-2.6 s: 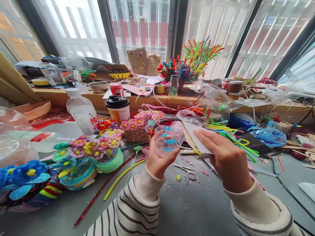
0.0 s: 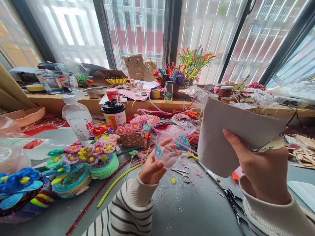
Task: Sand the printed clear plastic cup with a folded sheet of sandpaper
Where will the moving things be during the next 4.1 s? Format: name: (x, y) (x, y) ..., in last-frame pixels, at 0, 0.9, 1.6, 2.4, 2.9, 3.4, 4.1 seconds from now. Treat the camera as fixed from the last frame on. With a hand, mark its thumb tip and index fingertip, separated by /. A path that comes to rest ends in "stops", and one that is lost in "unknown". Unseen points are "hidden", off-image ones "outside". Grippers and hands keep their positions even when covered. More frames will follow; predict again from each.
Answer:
clear plastic cup with blue print: (171, 148) (158, 146) (157, 151) (159, 151) (163, 151) (161, 153) (170, 148)
folded gray sandpaper sheet: (234, 136) (196, 148) (185, 156) (185, 157) (198, 143) (190, 155) (200, 140)
left hand: (163, 163)/(171, 140) (145, 139)/(161, 135) (146, 141)/(162, 145) (148, 141)/(163, 144) (149, 143)/(165, 143) (150, 142)/(168, 146) (163, 156)/(166, 136)
right hand: (224, 139)/(226, 136) (203, 152)/(194, 141) (193, 162)/(181, 153) (192, 162)/(181, 153) (206, 147)/(194, 138) (193, 160)/(182, 149) (212, 147)/(197, 134)

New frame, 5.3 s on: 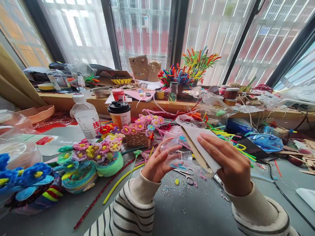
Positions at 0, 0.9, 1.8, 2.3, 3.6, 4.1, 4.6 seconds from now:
clear plastic cup with blue print: (177, 151) (175, 144) (169, 153) (172, 161) (175, 166) (178, 162) (175, 163)
folded gray sandpaper sheet: (203, 148) (201, 144) (195, 154) (196, 152) (195, 151) (205, 144) (197, 152)
left hand: (168, 151)/(171, 140) (175, 155)/(166, 135) (167, 146)/(164, 141) (167, 146)/(176, 149) (170, 149)/(182, 156) (172, 149)/(177, 152) (171, 149)/(178, 155)
right hand: (209, 151)/(198, 140) (206, 150)/(199, 138) (204, 162)/(192, 151) (202, 161)/(189, 151) (198, 160)/(187, 150) (209, 148)/(200, 139) (202, 159)/(192, 149)

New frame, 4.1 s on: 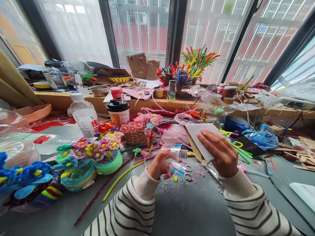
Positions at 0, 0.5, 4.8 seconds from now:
clear plastic cup with blue print: (176, 161) (173, 161) (171, 165)
folded gray sandpaper sheet: (203, 142) (195, 150) (187, 153)
left hand: (171, 148)/(176, 151) (169, 147)/(177, 154) (166, 149)/(171, 147)
right hand: (207, 146)/(198, 138) (200, 156)/(190, 147) (193, 157)/(184, 144)

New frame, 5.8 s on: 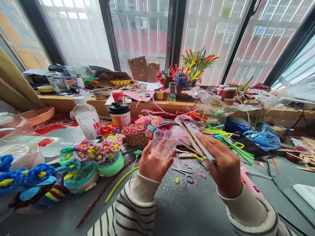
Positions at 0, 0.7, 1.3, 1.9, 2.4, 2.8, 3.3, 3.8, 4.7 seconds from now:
folded gray sandpaper sheet: (198, 142) (199, 141) (198, 141) (187, 153) (187, 153) (192, 146) (186, 154) stops
left hand: (153, 140)/(166, 139) (153, 143)/(165, 143) (158, 145)/(164, 143) (177, 155)/(160, 138) (168, 147)/(162, 141) (164, 145)/(158, 139) (166, 147)/(158, 138) (162, 145)/(155, 137) unknown
right hand: (209, 151)/(197, 134) (208, 150)/(198, 134) (206, 149)/(196, 134) (197, 158)/(185, 144) (190, 160)/(181, 146) (203, 152)/(190, 139) (188, 159)/(180, 146) (189, 158)/(179, 146) (189, 156)/(180, 145)

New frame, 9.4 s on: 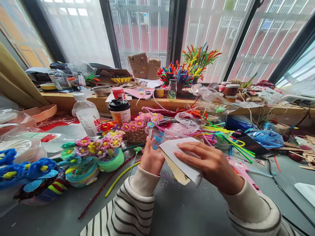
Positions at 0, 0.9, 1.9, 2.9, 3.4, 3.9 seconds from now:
clear plastic cup with blue print: (158, 139) (163, 145) (161, 142) (171, 164) (161, 143) (160, 142)
folded gray sandpaper sheet: (182, 159) (187, 154) (194, 141) (203, 167) (229, 135) (188, 152)
left hand: (151, 137)/(162, 133) (154, 136)/(165, 134) (160, 139)/(159, 135) (152, 167)/(180, 153) (159, 148)/(168, 138) (170, 150)/(162, 137)
right hand: (189, 159)/(176, 153) (194, 156)/(181, 147) (202, 148)/(190, 135) (207, 142)/(204, 135) (222, 135)/(219, 125) (197, 154)/(184, 143)

